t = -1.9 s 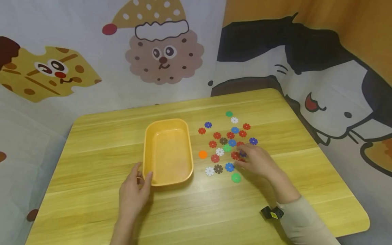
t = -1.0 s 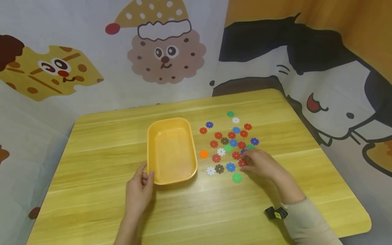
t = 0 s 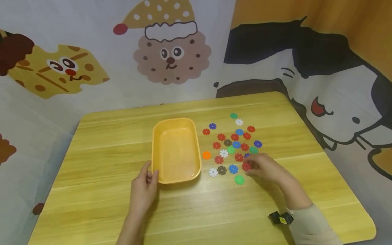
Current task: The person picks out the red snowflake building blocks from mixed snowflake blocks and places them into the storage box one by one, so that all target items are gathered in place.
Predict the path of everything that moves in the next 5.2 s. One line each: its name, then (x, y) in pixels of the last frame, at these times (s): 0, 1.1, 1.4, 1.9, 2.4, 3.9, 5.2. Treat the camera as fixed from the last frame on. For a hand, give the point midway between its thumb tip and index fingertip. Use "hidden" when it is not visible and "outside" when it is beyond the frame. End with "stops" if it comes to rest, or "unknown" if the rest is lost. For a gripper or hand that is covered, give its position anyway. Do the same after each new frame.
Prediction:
red snowflake block: (246, 166) (223, 147) (216, 144) (203, 141) (193, 139) (176, 134) (171, 139)
right hand: (246, 170) (221, 150) (214, 146) (200, 144) (191, 142) (175, 135) (172, 133)

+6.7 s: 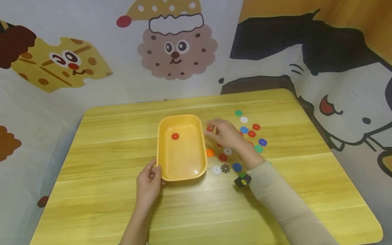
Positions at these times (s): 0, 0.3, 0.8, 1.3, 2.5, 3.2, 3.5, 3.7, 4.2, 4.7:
red snowflake block: hidden (220, 144) (220, 143) (220, 142) (221, 142) (217, 136) (211, 131) (208, 129) (195, 131) (186, 134)
right hand: (206, 130) (213, 132) (220, 145) (221, 146) (220, 147) (214, 138) (210, 135) (206, 132) (194, 132) (185, 135)

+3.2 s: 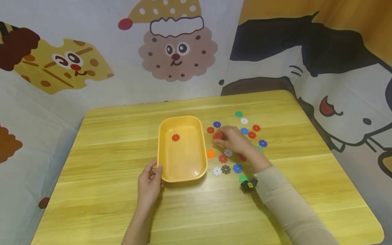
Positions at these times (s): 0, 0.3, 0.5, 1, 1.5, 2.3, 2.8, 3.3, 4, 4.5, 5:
red snowflake block: (217, 137) (211, 132) (208, 130) (196, 131) (186, 134) (176, 143) stops
right hand: (215, 139) (211, 136) (206, 132) (194, 133) (185, 136) (175, 145) (173, 138) (184, 131) (198, 131) (209, 135) (212, 146)

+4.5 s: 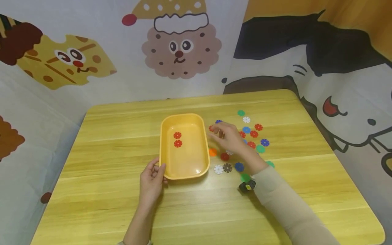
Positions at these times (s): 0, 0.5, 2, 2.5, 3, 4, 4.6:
right hand: (211, 133) (215, 144) (223, 159) (224, 158) (224, 157) stops

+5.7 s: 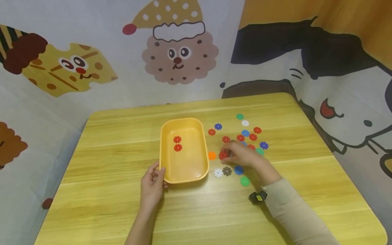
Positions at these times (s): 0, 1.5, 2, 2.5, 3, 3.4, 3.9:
red snowflake block: (223, 155) (206, 140) (196, 142) (185, 146) (177, 148) (177, 154) (177, 156)
right hand: (222, 161) (205, 143) (194, 143) (184, 148) (177, 152) (176, 157) (174, 146)

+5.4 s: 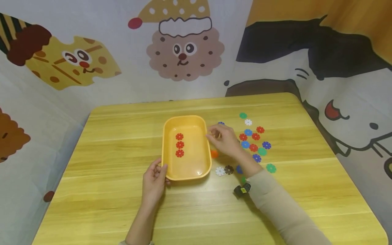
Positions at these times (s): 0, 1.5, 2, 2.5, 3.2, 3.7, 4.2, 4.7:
red snowflake block: hidden (228, 138) (228, 138) (228, 139) (223, 136) (214, 135) (202, 139) (191, 143)
right hand: (208, 134) (229, 138) (228, 139) (226, 141) (221, 138) (212, 136) (201, 141) (189, 146)

